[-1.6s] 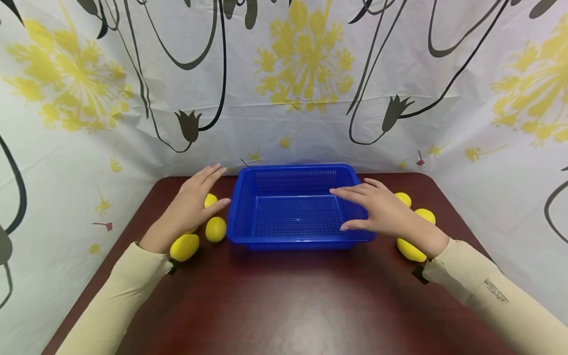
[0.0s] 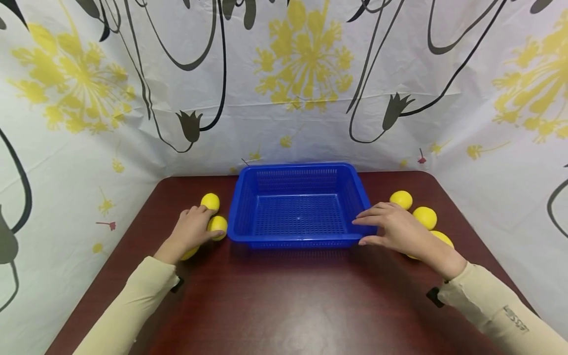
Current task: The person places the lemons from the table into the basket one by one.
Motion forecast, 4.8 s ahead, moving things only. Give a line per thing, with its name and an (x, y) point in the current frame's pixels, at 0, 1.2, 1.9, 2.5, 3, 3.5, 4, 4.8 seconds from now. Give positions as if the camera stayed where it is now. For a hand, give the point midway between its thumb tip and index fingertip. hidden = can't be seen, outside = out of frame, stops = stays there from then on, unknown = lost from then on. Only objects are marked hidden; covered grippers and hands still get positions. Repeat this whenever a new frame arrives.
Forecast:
yellow lemon: (217, 228) (219, 227) (219, 226) (217, 224) (217, 207) (225, 192) (240, 183) (269, 172)
left hand: (225, 222) (226, 227) (226, 228) (224, 226) (222, 208) (231, 194) (247, 186) (276, 177)

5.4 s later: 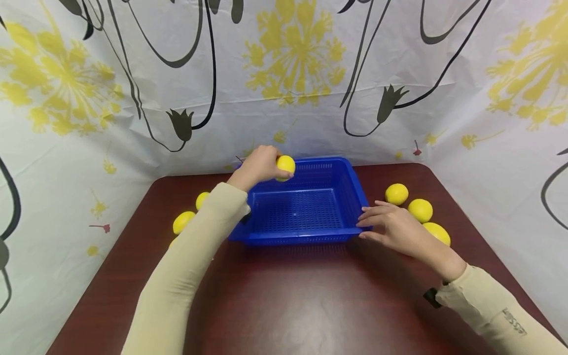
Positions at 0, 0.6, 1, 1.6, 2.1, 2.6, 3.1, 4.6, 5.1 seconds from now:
yellow lemon: (285, 168) (303, 162) (313, 167) (330, 176) (328, 183) (329, 188) stops
left hand: (293, 172) (311, 168) (321, 170) (337, 179) (336, 186) (336, 187) (336, 189) (329, 170) (318, 168)

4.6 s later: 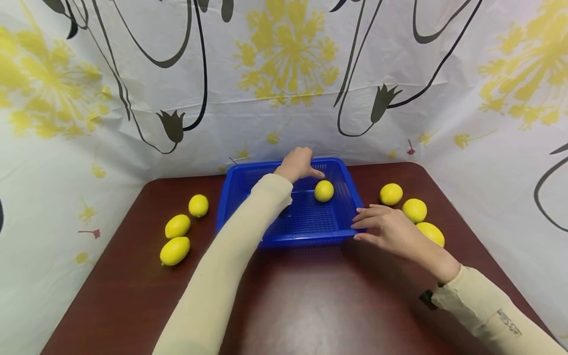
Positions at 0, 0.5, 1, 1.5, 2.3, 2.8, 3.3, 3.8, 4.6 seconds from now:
left hand: (323, 170) (312, 169) (289, 165) (258, 163) (217, 162) (204, 179) (202, 198) (204, 207) (213, 200)

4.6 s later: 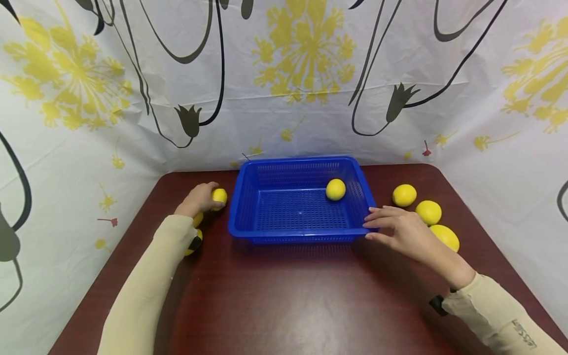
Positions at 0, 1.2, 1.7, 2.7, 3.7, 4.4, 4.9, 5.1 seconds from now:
yellow lemon: (218, 198) (220, 198) (222, 198) (220, 201) (216, 171) (227, 157) (243, 151) (250, 149)
left hand: (226, 194) (225, 199) (226, 199) (225, 202) (222, 177) (231, 162) (247, 158) (256, 156)

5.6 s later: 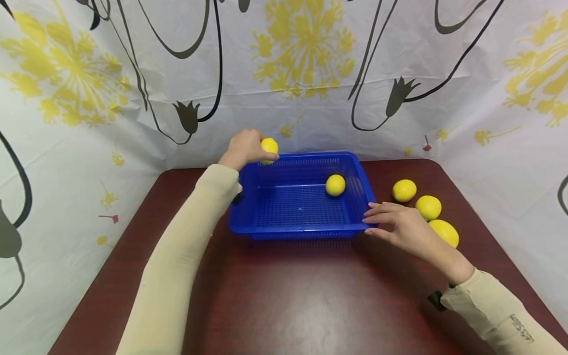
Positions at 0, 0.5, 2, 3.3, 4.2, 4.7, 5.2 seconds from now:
yellow lemon: (269, 150) (287, 158) (313, 179) (318, 183) stops
left hand: (276, 154) (293, 163) (320, 182) (326, 187) (326, 186) (322, 182) (304, 162)

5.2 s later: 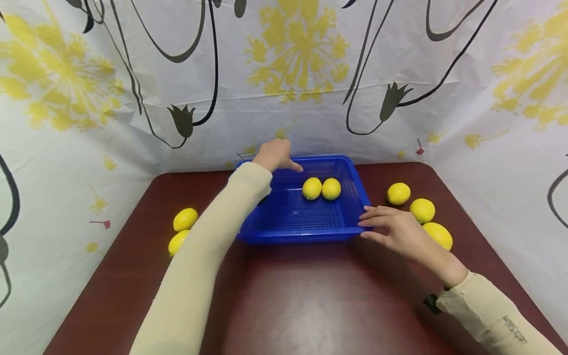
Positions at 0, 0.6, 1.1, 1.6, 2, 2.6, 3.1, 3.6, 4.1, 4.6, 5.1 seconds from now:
left hand: (300, 166) (251, 159) (208, 174) (197, 203) (195, 213) (194, 214) (183, 215) (183, 214) (188, 219) stops

